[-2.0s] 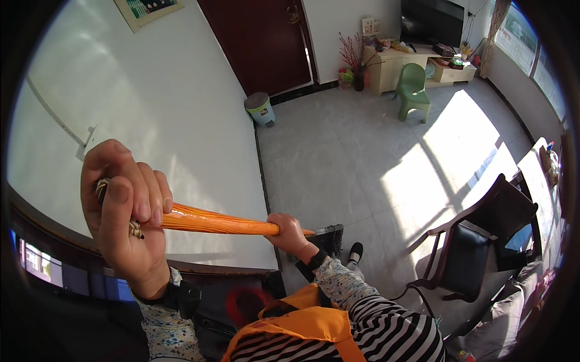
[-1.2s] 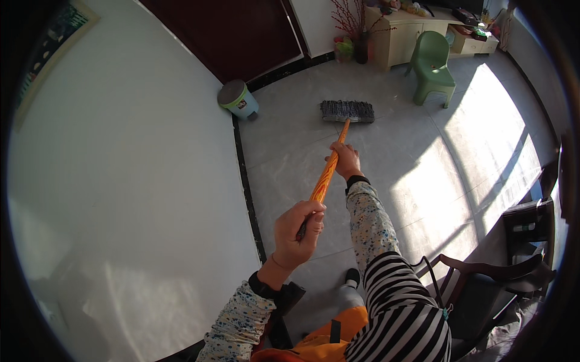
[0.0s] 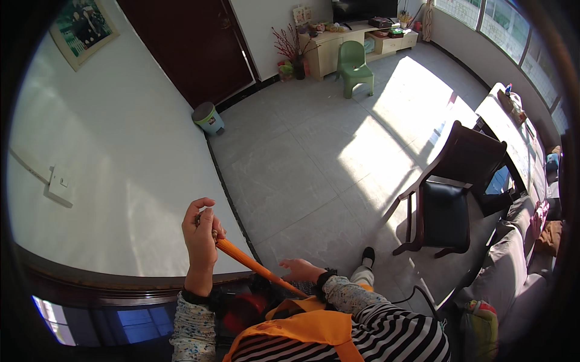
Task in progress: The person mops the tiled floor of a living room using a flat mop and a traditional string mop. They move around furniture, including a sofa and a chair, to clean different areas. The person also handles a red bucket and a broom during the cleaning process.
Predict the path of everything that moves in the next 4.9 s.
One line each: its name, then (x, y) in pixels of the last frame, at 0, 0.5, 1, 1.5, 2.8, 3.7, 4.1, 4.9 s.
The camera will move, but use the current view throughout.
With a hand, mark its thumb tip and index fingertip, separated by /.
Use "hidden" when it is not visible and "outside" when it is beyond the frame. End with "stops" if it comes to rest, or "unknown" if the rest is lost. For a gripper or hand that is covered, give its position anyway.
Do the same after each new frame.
string mop with orange handle: (267, 274) (269, 260) (282, 251) (276, 240) (240, 237) (201, 296) (207, 317) (217, 263)
dark wooden chair with black padding: (451, 195) (445, 188) (444, 195) (424, 191) (309, 147) (252, 179) (232, 193) (227, 189)
left hand: (207, 209)/(211, 204) (184, 209)/(185, 212) (197, 219)/(197, 220) (218, 204)/(216, 203) (224, 212)/(218, 210) (230, 280)/(212, 280) (240, 305)/(221, 307) (232, 278)/(215, 273)
right hand: (286, 272)/(285, 259) (467, 141)/(465, 150) (465, 137)/(461, 145) (429, 131)/(428, 142) (293, 139)/(298, 130) (202, 166)/(206, 164) (187, 188)/(193, 182) (265, 260)/(246, 256)

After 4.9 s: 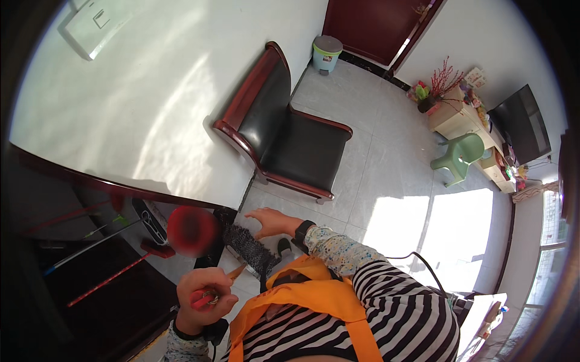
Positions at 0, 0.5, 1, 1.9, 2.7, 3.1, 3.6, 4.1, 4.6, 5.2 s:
string mop with orange handle: (236, 273) (356, 286) (487, 239) (437, 238) (294, 330) outside (383, 326) (360, 293) (257, 359) outside
right hand: (257, 238)/(246, 215) (290, 282)/(286, 273) (429, 219)/(435, 220) (415, 225)/(419, 223) (279, 301)/(282, 295) (279, 328)/(287, 331) (364, 270)/(370, 274) (340, 264)/(343, 262) (250, 324)/(253, 321) outside

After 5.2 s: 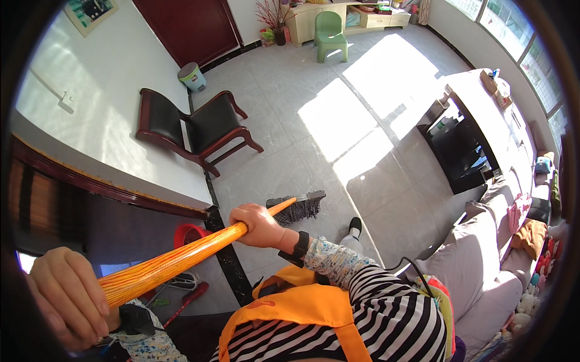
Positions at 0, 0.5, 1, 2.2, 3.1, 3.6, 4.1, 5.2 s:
string mop with orange handle: (234, 233) (395, 88) (399, 139) (280, 286) (484, 208) (461, 243) (416, 275) (432, 316)
left hand: (70, 324)/(74, 323) (425, 85)/(406, 64) (403, 133)/(406, 135) (313, 318)/(303, 277) (496, 236)/(503, 230) (467, 254)/(473, 253) (430, 292)/(433, 293) unknown
right hand: (231, 233)/(236, 224) (368, 105)/(375, 105) (387, 147)/(390, 145) (260, 280)/(262, 275) (457, 199)/(461, 198) (444, 236)/(448, 236) (403, 255)/(404, 257) (395, 263)/(403, 271)

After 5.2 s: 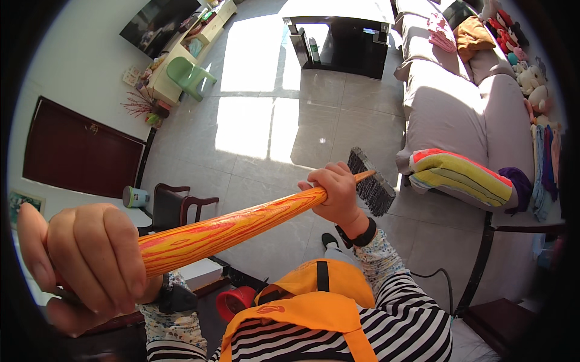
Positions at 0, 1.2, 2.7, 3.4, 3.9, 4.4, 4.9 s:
string mop with orange handle: (308, 198) (260, 302) (286, 303) (320, 283) (264, 334) outside (246, 350)
left hand: (65, 317)/(56, 260) outside unknown
right hand: (300, 185)/(313, 183) (286, 278)/(284, 278) (284, 302)/(283, 297) (333, 264)/(334, 260) (281, 319)/(281, 315) outside (258, 354)/(251, 347)

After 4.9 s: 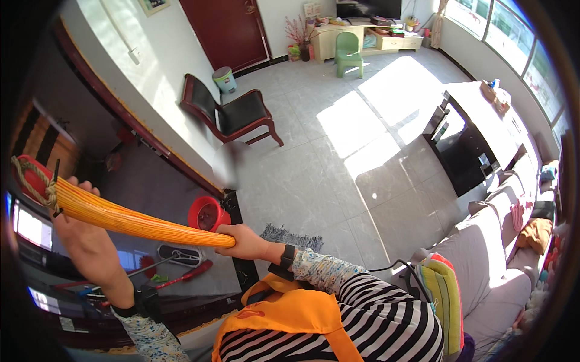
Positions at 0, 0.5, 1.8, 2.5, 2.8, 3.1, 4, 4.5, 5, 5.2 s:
string mop with orange handle: (213, 239) (316, 210) (411, 360) (381, 296) (353, 271) (340, 244) (386, 231) (311, 237) (371, 313) (378, 339)
left hand: (67, 232)/(68, 184) (216, 187)/(228, 151) (407, 346)/(414, 351) (355, 275)/(363, 274) (326, 247)/(335, 241) (315, 188)/(311, 184) (350, 233)/(356, 232) (257, 167)/(267, 161) (383, 269)/(378, 266) (388, 308)/(388, 304)
right hand: (218, 251)/(220, 241) (303, 210)/(312, 206) (401, 350)/(403, 352) (372, 286)/(376, 286) (343, 259)/(345, 260) (324, 227)/(327, 229) (385, 222)/(387, 221) (310, 239)/(314, 238) (365, 305)/(368, 304) (372, 331)/(375, 331)

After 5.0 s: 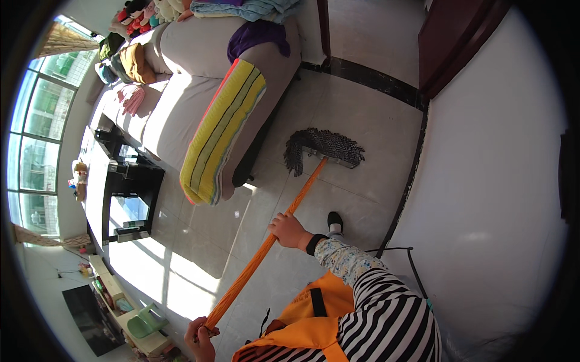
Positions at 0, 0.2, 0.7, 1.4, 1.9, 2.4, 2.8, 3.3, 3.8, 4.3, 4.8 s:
string mop with orange handle: (270, 242) (295, 193) (361, 134) (292, 320) outside outside (312, 323) outside outside outside outside
left hand: (201, 326)/(208, 321) (228, 280)/(230, 271) (337, 190)/(341, 173) outside outside outside outside outside unknown
right hand: (279, 233)/(276, 230) (300, 189)/(298, 186) (359, 135)/(360, 132) (294, 280)/(297, 279) (267, 335)/(270, 332) (284, 322)/(291, 324) (328, 286)/(329, 284) (285, 344)/(284, 344) outside (241, 344)/(237, 343) (264, 348)/(260, 348)

